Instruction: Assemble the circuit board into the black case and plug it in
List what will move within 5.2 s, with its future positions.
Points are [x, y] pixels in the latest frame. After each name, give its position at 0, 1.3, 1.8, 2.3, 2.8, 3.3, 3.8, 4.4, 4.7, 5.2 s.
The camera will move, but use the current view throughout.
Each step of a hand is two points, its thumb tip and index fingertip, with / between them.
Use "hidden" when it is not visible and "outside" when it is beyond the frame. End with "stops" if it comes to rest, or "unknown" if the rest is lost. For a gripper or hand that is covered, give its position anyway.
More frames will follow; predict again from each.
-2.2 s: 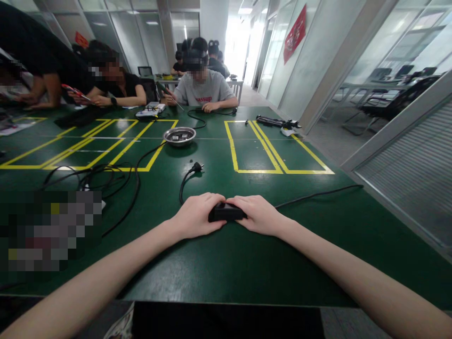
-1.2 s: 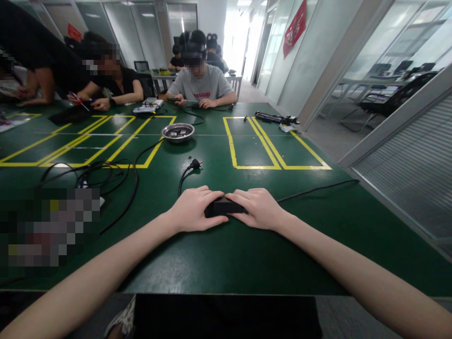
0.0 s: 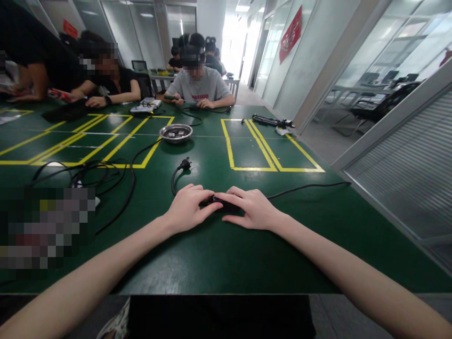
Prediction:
green circuit board with black power cord: [223, 204] [299, 167] [297, 169] [305, 166] [272, 186] [223, 218] [223, 211] [223, 215] [222, 208] [219, 205]
black case base: [226, 209] [299, 170] [296, 174] [295, 172] [271, 191] [225, 227] [224, 233] stops
black case lid: [225, 202] [301, 165] [302, 165] [303, 163] [275, 178] [222, 208] [218, 196] [215, 191] stops
left hand: [220, 205]/[215, 200] [212, 205]/[218, 195] [211, 207]/[218, 198] [212, 208]/[219, 200] [214, 209]/[221, 200] [222, 229]/[217, 212] [217, 233]/[222, 204] [212, 213]/[213, 206] [210, 209]/[208, 209] [208, 206]/[207, 205]
right hand: [223, 215]/[216, 195] [291, 163]/[295, 165] [307, 162]/[306, 163] [298, 165]/[303, 163] unknown

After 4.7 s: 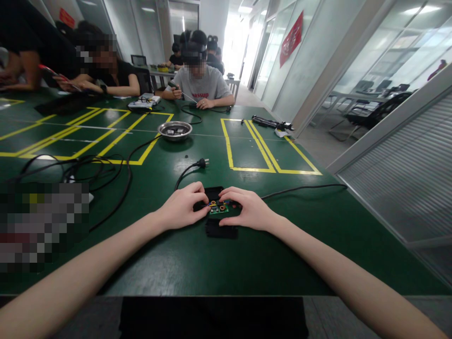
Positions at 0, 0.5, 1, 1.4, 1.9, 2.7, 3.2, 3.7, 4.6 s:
green circuit board with black power cord: [220, 208] [217, 205] [217, 202] [217, 221] [215, 215] stops
black case base: [222, 230] [222, 230] [222, 230] [222, 230] [216, 219] stops
black case lid: [214, 192] [214, 192] [214, 192] [214, 192] [214, 192] [214, 192] [215, 189] [216, 196] [216, 209]
left hand: [208, 208]/[206, 209] [206, 206]/[205, 205] [206, 203]/[207, 204] [208, 224]/[205, 222] [203, 216]/[200, 216] [199, 210]/[195, 216] [203, 191]/[204, 186] [203, 200]/[205, 193] [204, 223]/[209, 206]
right hand: [218, 226]/[218, 206] [216, 220]/[216, 197] [232, 198]/[233, 202] [232, 214]/[234, 218] [231, 212]/[230, 214] [234, 212]/[230, 215] [225, 193]/[223, 185] [226, 201]/[219, 193] [226, 219]/[221, 207]

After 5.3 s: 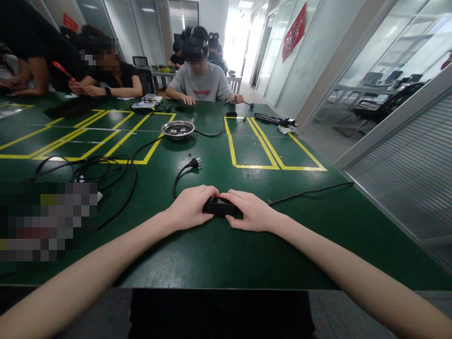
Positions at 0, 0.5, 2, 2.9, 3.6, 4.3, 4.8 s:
green circuit board with black power cord: [221, 208] [222, 209] [219, 201] [302, 151] [309, 160] [304, 164] [309, 163]
black case base: [221, 212] [222, 212] [220, 205] [301, 155] [308, 163] [301, 167] [305, 167]
black case lid: [221, 205] [222, 206] [220, 199] [302, 150] [309, 158] [309, 162] [313, 161]
left hand: [212, 212]/[216, 202] [215, 211]/[214, 207] [220, 209]/[215, 197] [211, 199]/[221, 186] [213, 203]/[220, 193] [213, 207]/[220, 197] [214, 208]/[221, 199]
right hand: [226, 217]/[217, 202] [225, 214]/[222, 207] [224, 207]/[222, 197] [289, 157]/[299, 149] [300, 165]/[311, 160] [310, 162]/[312, 162] [304, 163]/[315, 160]

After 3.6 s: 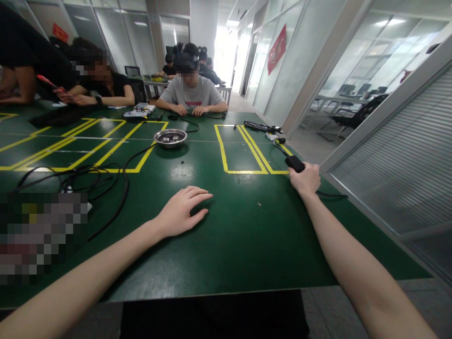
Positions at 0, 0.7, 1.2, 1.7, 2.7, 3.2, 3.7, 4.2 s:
green circuit board with black power cord: [295, 165] [291, 169] [296, 168] [293, 169] [238, 190] [215, 217] [211, 210] [211, 211]
black case base: [295, 168] [289, 172] [291, 171] [290, 172] [232, 196] [214, 227] stops
black case lid: [295, 163] [295, 166] [299, 166] [297, 167] [240, 185] [215, 209] [210, 196] [211, 193]
left hand: [206, 210]/[213, 199] [207, 214]/[213, 203] [207, 214]/[214, 205] [206, 215]/[212, 209] [207, 212]/[214, 200] [201, 216]/[202, 218] [199, 211]/[200, 212] [200, 210]/[201, 209]
right hand: [288, 169]/[297, 165] [297, 166]/[298, 167] [291, 167]/[301, 164] [285, 170]/[291, 168] [236, 200]/[234, 188] [220, 229]/[211, 214] [217, 231]/[209, 200] [215, 221]/[211, 201]

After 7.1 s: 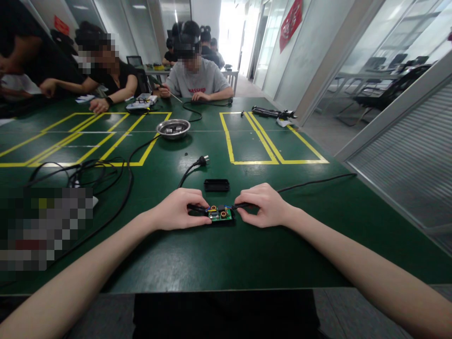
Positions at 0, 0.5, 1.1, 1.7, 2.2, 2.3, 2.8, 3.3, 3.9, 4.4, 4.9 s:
green circuit board with black power cord: [220, 214] [219, 217] [218, 208] [218, 209] [219, 207] stops
black case base: [222, 220] [222, 220] [219, 213] [219, 213] [220, 210] [221, 209] stops
left hand: [211, 220]/[209, 215] [208, 224]/[209, 217] [206, 216]/[207, 208] [202, 209]/[202, 211] [203, 207]/[202, 212] [204, 206]/[202, 211] [204, 207]/[201, 213] [203, 203]/[202, 209] [207, 198]/[205, 201] [205, 195]/[205, 185] [207, 195]/[210, 181]
right hand: [239, 208]/[236, 210] [238, 213]/[237, 214] [237, 208]/[238, 210] [233, 206]/[238, 213] [232, 201]/[235, 208] [232, 200]/[235, 207] [232, 201]/[238, 208] [230, 198]/[237, 204] [232, 195]/[234, 197] [231, 194]/[225, 178] [229, 195]/[223, 184]

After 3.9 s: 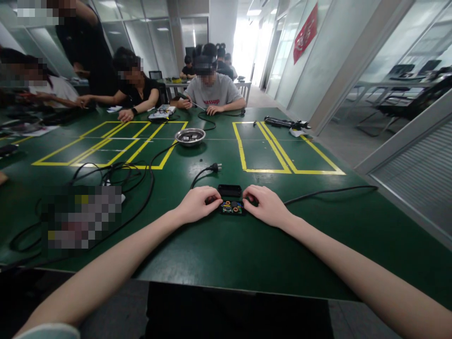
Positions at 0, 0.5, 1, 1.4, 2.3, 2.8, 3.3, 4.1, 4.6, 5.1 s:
black case lid: [230, 190] [230, 190] [231, 194] [232, 194] [230, 201] [231, 205] [232, 204] [234, 207] stops
left hand: [220, 201]/[218, 205] [218, 198]/[218, 189] [220, 198]/[223, 186] [221, 198]/[222, 193] [214, 206]/[223, 197] [221, 216]/[225, 202] [220, 215]/[225, 201] [225, 217]/[229, 203] [223, 214]/[226, 206] [226, 215]/[229, 207]
right hand: [244, 201]/[246, 202] [243, 200]/[238, 184] [241, 200]/[236, 189] [242, 199]/[232, 192] [240, 207]/[234, 200] [241, 213]/[234, 204] [243, 217]/[232, 203] [244, 213]/[230, 203] [243, 213]/[230, 205] [237, 216]/[231, 208]

